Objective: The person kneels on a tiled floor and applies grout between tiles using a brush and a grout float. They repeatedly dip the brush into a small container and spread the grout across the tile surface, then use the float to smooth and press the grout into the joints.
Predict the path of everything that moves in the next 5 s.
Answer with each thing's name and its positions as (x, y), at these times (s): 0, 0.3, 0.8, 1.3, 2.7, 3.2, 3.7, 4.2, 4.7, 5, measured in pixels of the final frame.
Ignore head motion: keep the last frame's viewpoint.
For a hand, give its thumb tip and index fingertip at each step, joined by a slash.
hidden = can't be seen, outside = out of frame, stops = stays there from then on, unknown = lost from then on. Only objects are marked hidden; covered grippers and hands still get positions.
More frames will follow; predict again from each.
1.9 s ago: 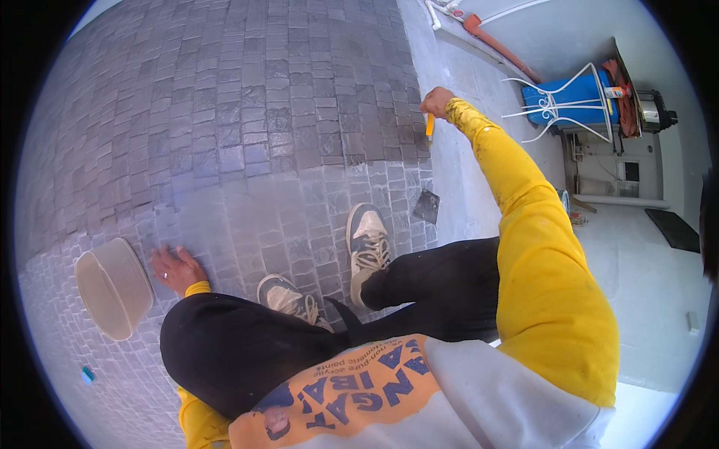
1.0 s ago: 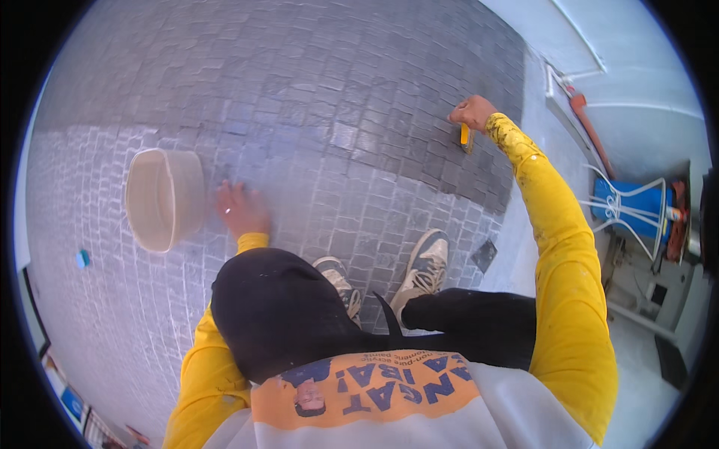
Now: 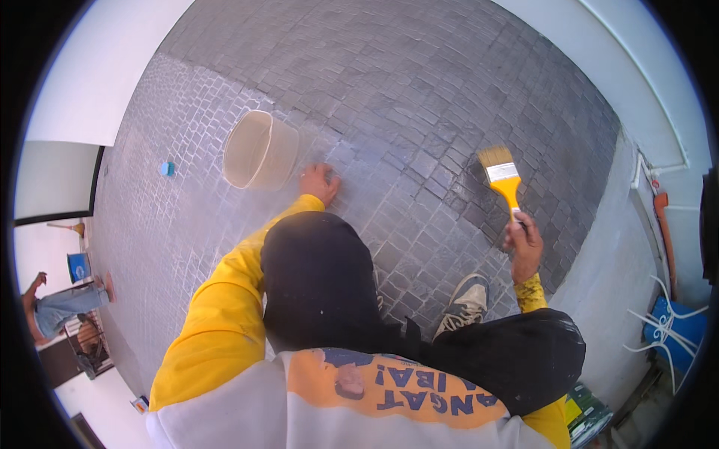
yellow-handled paintbrush: (506, 185) (450, 206) (454, 213) stops
flat metal scraper: (518, 329) (518, 329) (512, 327) (538, 302) (547, 272) (533, 225) stops
left hand: (338, 178)/(328, 165) (362, 154)/(362, 143) (340, 152)/(338, 140) (331, 148)/(329, 138) (339, 154)/(336, 142) (334, 155)/(330, 144) (335, 159)/(333, 150) stops
right hand: (512, 222)/(511, 212) (437, 262)/(439, 238) (506, 332)/(528, 320) (544, 300)/(540, 298) (554, 269)/(551, 270) (538, 222)/(536, 224) stops

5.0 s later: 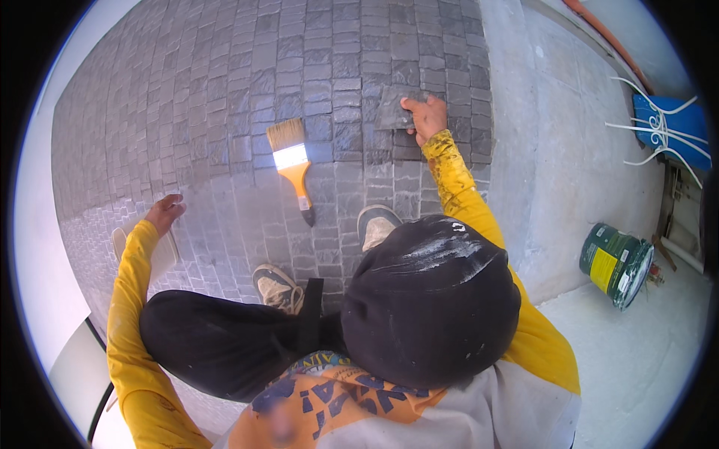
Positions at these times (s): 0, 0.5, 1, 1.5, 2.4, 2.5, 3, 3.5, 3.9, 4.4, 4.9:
flat metal scraper: (395, 108) (395, 107) (415, 94) (416, 104) (408, 99) (408, 99) (363, 77) (176, 141) (187, 140) (168, 145) (159, 142)
left hand: (183, 207)/(181, 198) (181, 207)/(179, 197) (179, 206)/(178, 197) (183, 195)/(183, 187) (179, 202)/(178, 194) (179, 201)/(178, 195) (189, 223)/(184, 213) (220, 236)/(200, 225) unknown
right hand: (402, 100)/(408, 100) (403, 98)/(407, 99) (429, 91)/(434, 90) (421, 91)/(427, 89) (407, 87)/(416, 79) (407, 84)/(416, 78) (358, 65)/(359, 62) (162, 145)/(171, 109) (174, 137)/(181, 117) (159, 142)/(167, 124) (146, 143)/(154, 117)

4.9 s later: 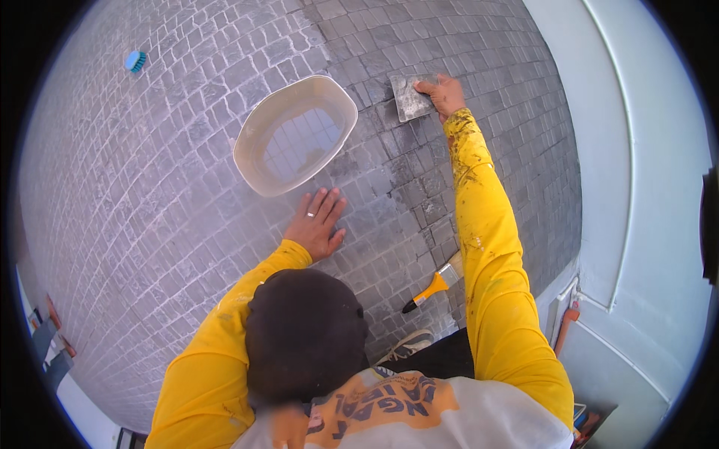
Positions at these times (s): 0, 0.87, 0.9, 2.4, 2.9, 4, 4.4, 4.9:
yellow-handled paintbrush: (439, 283) (439, 283) (439, 283) (451, 274) (516, 342) (488, 358) (495, 345) (520, 324)
flat metal scraper: (411, 97) (404, 104) (405, 105) (377, 272) stops
right hand: (415, 82)/(433, 76) (409, 94)/(418, 88) (410, 94)/(415, 89) (420, 292)/(423, 289) (510, 349)/(516, 347) (490, 360)/(490, 357) (493, 344)/(495, 340) (519, 324)/(521, 321)

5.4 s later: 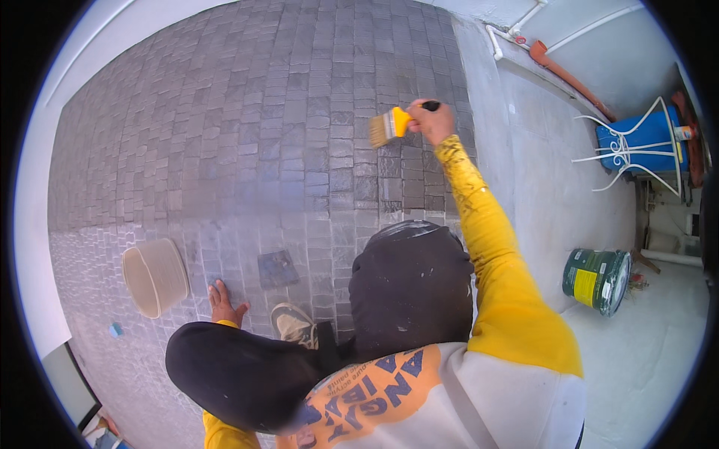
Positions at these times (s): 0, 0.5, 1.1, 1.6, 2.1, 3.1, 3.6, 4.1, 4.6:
yellow-handled paintbrush: (398, 122) (427, 108) (300, 120) (294, 107) (462, 84) (465, 108) (362, 102) (246, 132) (472, 174)
right hand: (409, 108)/(410, 109) (442, 103)/(442, 103) (316, 128)/(313, 118) (293, 107)/(289, 102) (462, 100)/(463, 92) (465, 119)/(469, 114) (386, 89)/(384, 89) (244, 142)/(244, 131) (478, 161)/(478, 160)

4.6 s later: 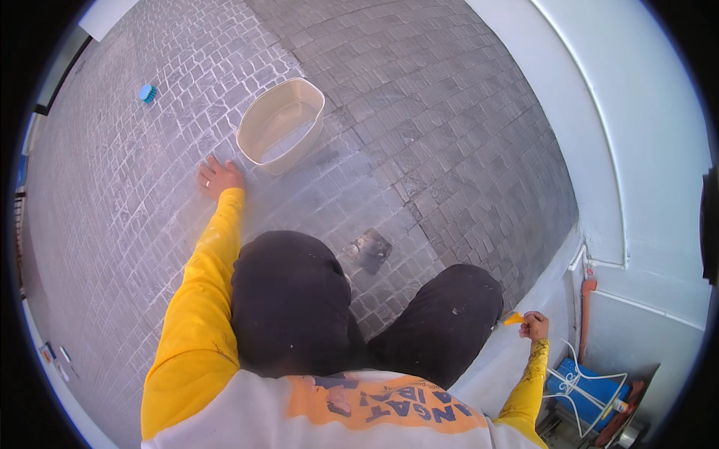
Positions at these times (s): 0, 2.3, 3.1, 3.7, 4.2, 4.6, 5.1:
yellow-handled paintbrush: (513, 319) (426, 64) (266, 132) (255, 150) (188, 216) (160, 258) (154, 257)
flat metal scraper: (370, 250) (370, 250) hidden hidden hidden (372, 236) (376, 236)
beige plastic basin: (281, 125) (281, 125) (283, 124) (270, 137) (203, 192) (174, 231) (166, 219)
left hand: (228, 163)/(207, 158) (237, 167)/(217, 158) (285, 173)/(249, 147) (270, 172)/(246, 156) (217, 217)/(195, 211) (193, 249)/(174, 246) (257, 276)/(237, 258)
right hand: (524, 316)/(523, 315) (442, 61)/(441, 59) (446, 273)/(411, 269) outside (396, 267)/(365, 237) (354, 248)/(352, 237) (353, 261)/(365, 239)

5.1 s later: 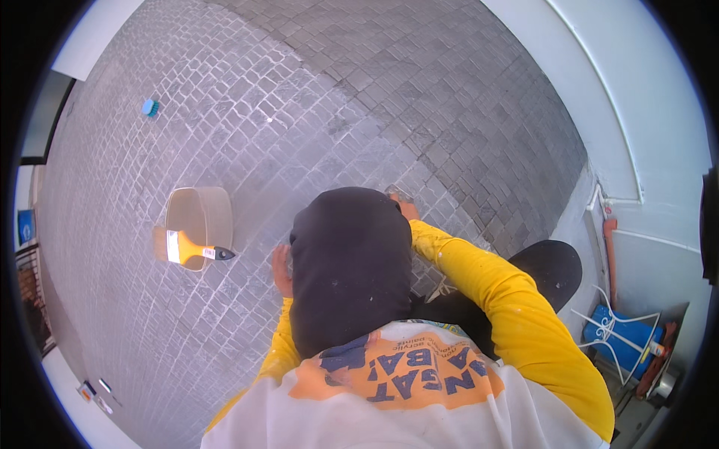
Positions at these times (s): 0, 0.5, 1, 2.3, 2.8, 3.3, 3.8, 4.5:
flat metal scraper: (397, 193) (391, 206) (524, 75) (533, 49) (468, 92) (416, 99) (445, 111) (422, 280)
left hand: (287, 252)/(266, 239) (301, 95)/(276, 88) (277, 90)/(257, 90) (273, 98)/(253, 95) unknown
right hand: (379, 220)/(386, 198) (399, 194)/(413, 176) (521, 82)/(526, 86) (529, 55)/(533, 59) (487, 96)/(485, 79) (443, 82)/(447, 90) (447, 69)/(439, 77) (445, 273)/(434, 251)

